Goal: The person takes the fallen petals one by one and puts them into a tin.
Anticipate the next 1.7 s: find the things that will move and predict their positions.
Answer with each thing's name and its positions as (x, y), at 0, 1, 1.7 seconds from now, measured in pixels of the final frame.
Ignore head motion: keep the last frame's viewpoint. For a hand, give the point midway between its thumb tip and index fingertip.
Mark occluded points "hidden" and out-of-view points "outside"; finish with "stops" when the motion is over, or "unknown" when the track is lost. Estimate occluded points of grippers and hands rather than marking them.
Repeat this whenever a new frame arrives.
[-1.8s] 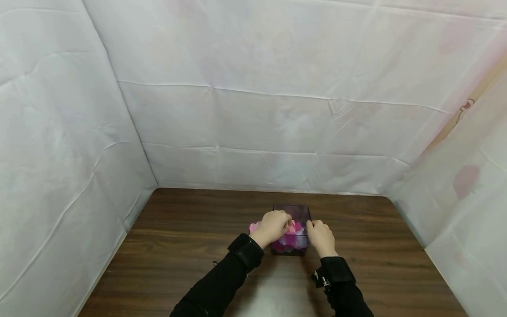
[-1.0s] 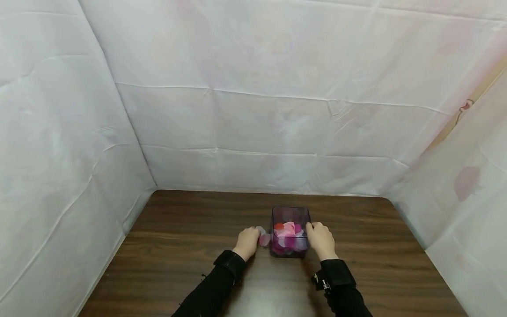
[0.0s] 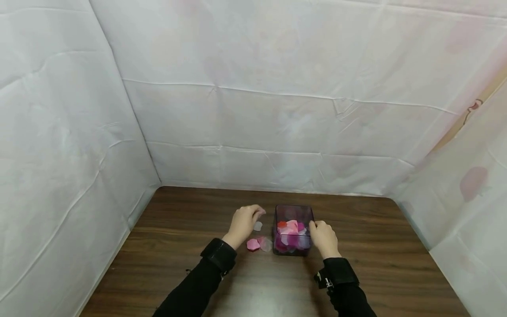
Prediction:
left hand: (264, 214) (282, 213) unknown

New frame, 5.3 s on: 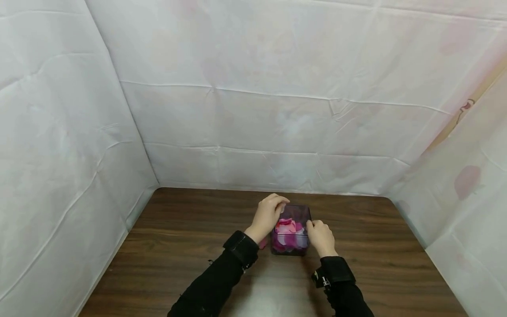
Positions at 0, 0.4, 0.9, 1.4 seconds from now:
left hand: (287, 205) (298, 215) (282, 214) unknown

